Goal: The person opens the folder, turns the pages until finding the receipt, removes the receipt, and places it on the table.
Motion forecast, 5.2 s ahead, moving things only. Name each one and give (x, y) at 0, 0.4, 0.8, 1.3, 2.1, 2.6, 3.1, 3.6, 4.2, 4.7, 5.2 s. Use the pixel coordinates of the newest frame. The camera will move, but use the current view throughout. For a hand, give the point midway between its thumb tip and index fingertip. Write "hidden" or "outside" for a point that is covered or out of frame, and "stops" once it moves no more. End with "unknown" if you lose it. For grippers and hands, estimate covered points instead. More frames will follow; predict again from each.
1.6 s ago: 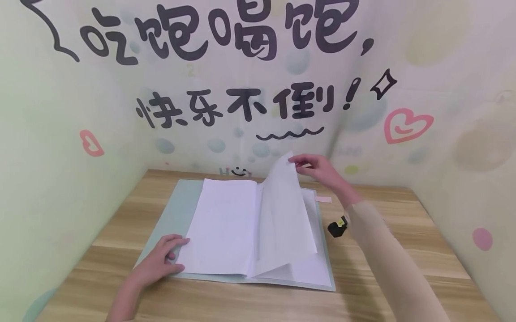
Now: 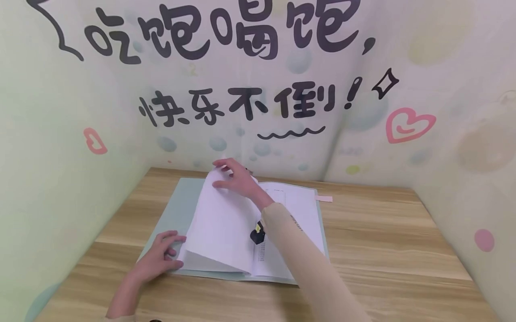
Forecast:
right hand: (213, 174) (206, 188) (205, 199) (206, 206) (205, 213) (207, 209) (226, 191) (274, 184) (314, 198) (313, 202) (313, 204)

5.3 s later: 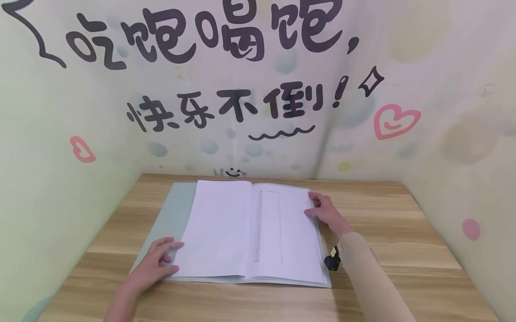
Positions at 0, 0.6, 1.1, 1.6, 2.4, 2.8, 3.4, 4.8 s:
white paper page with a narrow printed table: (284, 231) (282, 230) (283, 229) (282, 227) (282, 222) (276, 219) (258, 218) (217, 226)
right hand: (306, 202) (303, 198) (308, 195) (306, 197) (302, 183) (290, 169) (261, 161) (208, 174)

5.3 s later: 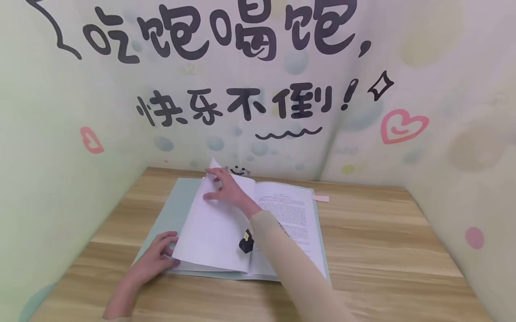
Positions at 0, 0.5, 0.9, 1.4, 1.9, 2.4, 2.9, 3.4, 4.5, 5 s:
right hand: (204, 182) (203, 195) (203, 199) (203, 201) (202, 211) (202, 211) (203, 211) (206, 210) (287, 188) (308, 194)

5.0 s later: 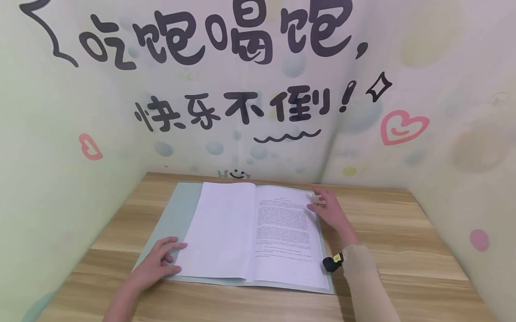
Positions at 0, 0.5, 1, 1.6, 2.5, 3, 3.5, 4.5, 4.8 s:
white paper page with dense text: (287, 235) (287, 235) (287, 235) (287, 235) (286, 234) (287, 231) (287, 227) (258, 221) (246, 223)
right hand: (308, 196) (309, 202) (311, 203) (310, 203) (307, 204) (308, 196) (305, 187) (259, 163) (241, 163)

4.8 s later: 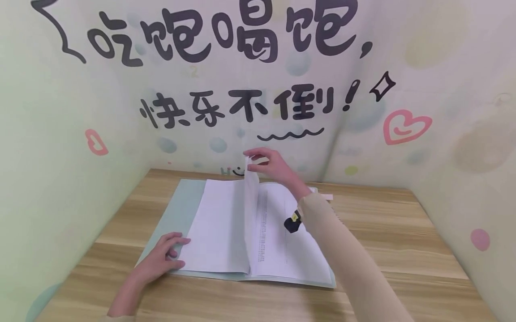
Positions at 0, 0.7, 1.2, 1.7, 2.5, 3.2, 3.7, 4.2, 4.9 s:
white paper page with dense text: (251, 218) (225, 223) (219, 225) stops
right hand: (245, 160) (215, 173) (208, 188) (209, 200) (208, 209) (209, 213) (209, 213) (210, 213) (235, 198)

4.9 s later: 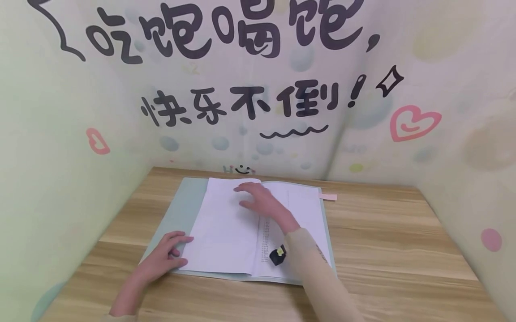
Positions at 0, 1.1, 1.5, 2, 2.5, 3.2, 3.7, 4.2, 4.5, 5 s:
white paper page with a narrow printed table: (298, 219) (298, 219) (298, 219) (298, 219) (294, 234) (294, 233) (292, 230) (291, 228) (286, 225) (255, 221)
right hand: (237, 197) (320, 211) (317, 214) (317, 213) (320, 212) (321, 209) (320, 205) (316, 194) (304, 185) (265, 176)

